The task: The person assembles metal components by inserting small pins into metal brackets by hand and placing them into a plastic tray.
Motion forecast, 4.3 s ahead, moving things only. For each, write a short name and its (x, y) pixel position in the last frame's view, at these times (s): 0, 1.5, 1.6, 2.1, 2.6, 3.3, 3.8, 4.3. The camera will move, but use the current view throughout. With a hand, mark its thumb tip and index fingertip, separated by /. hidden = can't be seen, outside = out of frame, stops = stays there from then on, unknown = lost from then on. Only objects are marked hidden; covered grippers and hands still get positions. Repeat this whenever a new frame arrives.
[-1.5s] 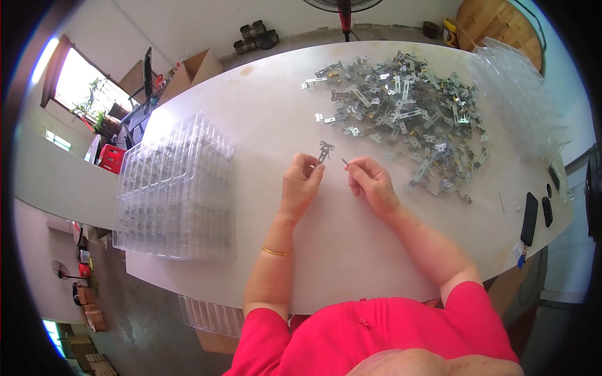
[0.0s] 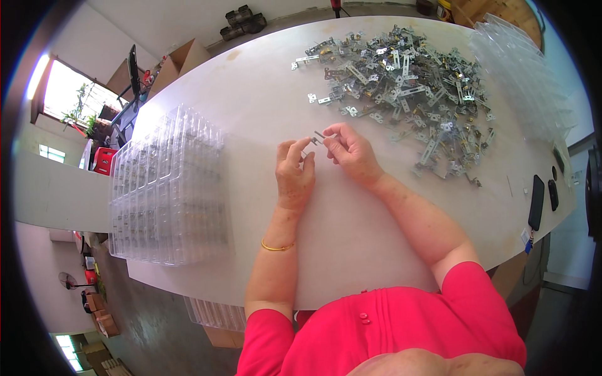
slotted metal bracket: (309, 149) (298, 142) (298, 142) (306, 142) (310, 144) (310, 148) (317, 137) (305, 143)
thin metal pin: (320, 135) (320, 134) (321, 134) (319, 132) (323, 132) (326, 135) (336, 122) (330, 126)
left hand: (311, 155)/(309, 139) (305, 148)/(297, 138) (306, 149)/(297, 138) (311, 152)/(307, 140) (312, 155)/(309, 141) (316, 154)/(310, 142) (296, 148)/(302, 135) (295, 143)/(300, 132)
right hand: (326, 140)/(326, 136) (326, 140)/(327, 141) (326, 141)/(329, 141) (327, 138)/(326, 135) (332, 135)/(323, 139) (333, 135)/(330, 137) (340, 125)/(336, 127) (332, 130)/(328, 134)

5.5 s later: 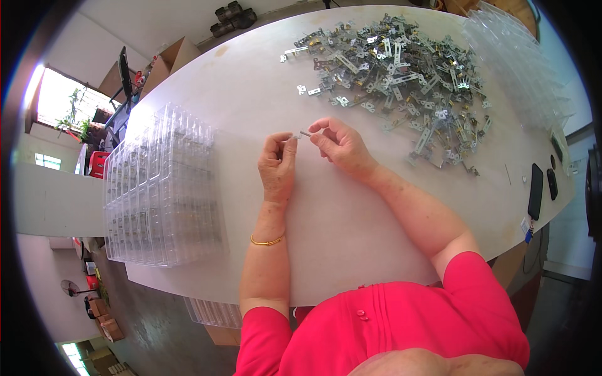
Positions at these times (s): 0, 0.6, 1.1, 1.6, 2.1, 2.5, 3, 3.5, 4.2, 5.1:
slotted metal bracket: (292, 138) (306, 148) (293, 132) (301, 135) (309, 141) (314, 150) (306, 146) (317, 140) (299, 125) (303, 129)
thin metal pin: (306, 133) (312, 131) (310, 130) (310, 133) (307, 133) (312, 127) (315, 125) (322, 115) (308, 129) (310, 131)
left hand: (293, 139)/(292, 137) (313, 146)/(310, 140) (288, 135)/(291, 134) (294, 139)/(295, 136) (309, 146)/(303, 140) (317, 150)/(310, 145) (308, 146)/(301, 139) (310, 153)/(315, 135) (300, 144)/(294, 124) (310, 150)/(300, 128)
right hand: (312, 137)/(312, 133) (319, 134)/(319, 133) (315, 133)/(316, 135) (314, 135)/(315, 138) (321, 132)/(314, 134) (315, 132)/(312, 130) (319, 128)/(315, 129) (326, 117)/(322, 118) (321, 132)/(316, 127) (320, 132)/(321, 130)

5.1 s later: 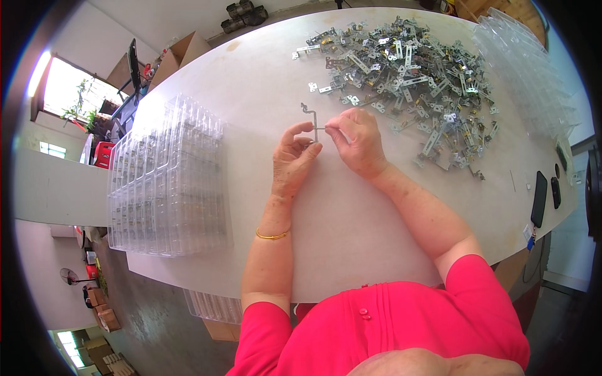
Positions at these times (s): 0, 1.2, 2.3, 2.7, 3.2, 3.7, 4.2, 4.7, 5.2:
slotted metal bracket: (314, 126) (304, 124) (323, 141) (322, 130) (214, 124) (151, 139) (160, 130) (161, 132) hidden
thin metal pin: (321, 128) (323, 121) (328, 112) (341, 111) (337, 110) (330, 116) stops
left hand: (320, 146)/(311, 125) (303, 140)/(300, 123) (326, 147)/(320, 139) (320, 141)/(314, 136) (214, 148)/(210, 140) (148, 140)/(146, 144) (159, 136)/(158, 139) stops
right hand: (331, 129)/(332, 127) (332, 125)/(335, 124) (337, 113)/(334, 113) (348, 113)/(345, 107) (344, 112)/(341, 110) (337, 118)/(334, 116) (338, 119)/(334, 118) stops

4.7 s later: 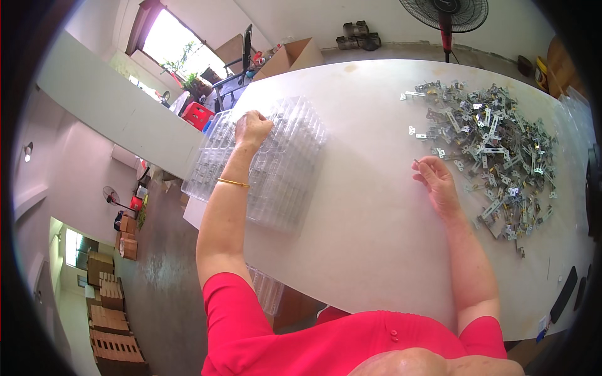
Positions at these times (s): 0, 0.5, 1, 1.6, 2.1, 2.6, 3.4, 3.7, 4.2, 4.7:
thin metal pin: (417, 162) (416, 163) (381, 193) hidden hidden hidden (374, 203) (371, 204) hidden hidden
shiny metal bracket: hidden hidden hidden (476, 151) (475, 150) (466, 164) (470, 179) stops
left hand: (267, 124)/(265, 124) (268, 121)/(266, 121) (365, 129)/(361, 123) (461, 157)/(471, 145) (451, 162)/(455, 163) (438, 177)/(442, 178) (432, 103)/(429, 100) (435, 96)/(427, 87) (439, 117)/(435, 95) (438, 118)/(436, 93)
right hand: (422, 165)/(420, 163) (421, 165)/(418, 165) (390, 189)/(390, 187) (381, 192)/(378, 188) (383, 192)/(382, 188) (384, 195)/(382, 185) (381, 201)/(383, 200) stops

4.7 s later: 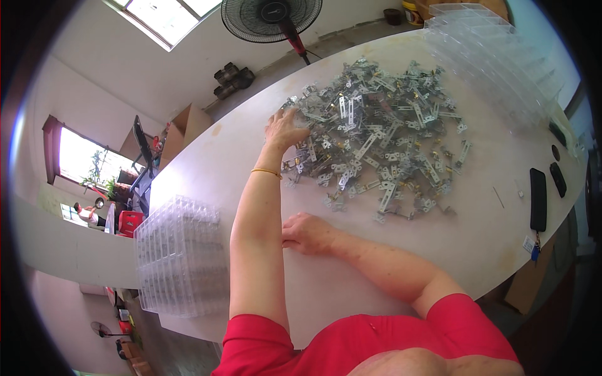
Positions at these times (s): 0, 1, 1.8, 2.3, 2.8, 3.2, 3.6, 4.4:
thin metal pin: hidden hidden (281, 249) (279, 249) (280, 248) (280, 247) (281, 245) (301, 208)
slotted metal bracket with brass fitting: (367, 146) (367, 146) (367, 146) (367, 146) (367, 146) (371, 134) (286, 176) (285, 214)
left hand: (304, 133)/(294, 109) (308, 140)/(296, 133) (289, 126)/(285, 126) (290, 130)/(285, 127) (370, 145)/(359, 137) (368, 144)/(359, 136) (282, 172)/(291, 171) (283, 215)/(290, 218)

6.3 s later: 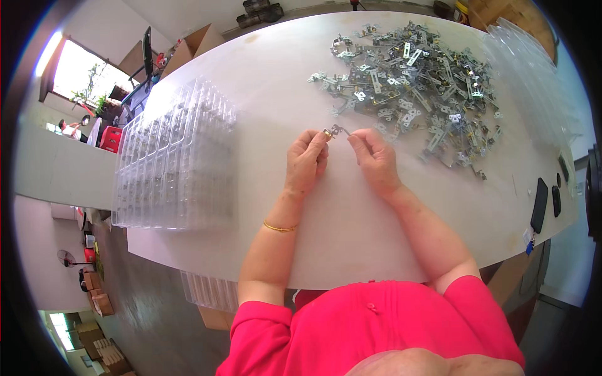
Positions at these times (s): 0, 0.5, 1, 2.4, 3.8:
thin metal pin: (346, 132) (344, 135) (340, 134) (337, 142) (341, 139)
slotted metal bracket with brass fitting: (330, 133) (330, 135) (334, 141) (323, 153) (330, 137)
right hand: (352, 139)/(352, 141) (348, 141)/(348, 144) (348, 141)/(343, 139) (339, 148)/(341, 147) (345, 143)/(342, 145)

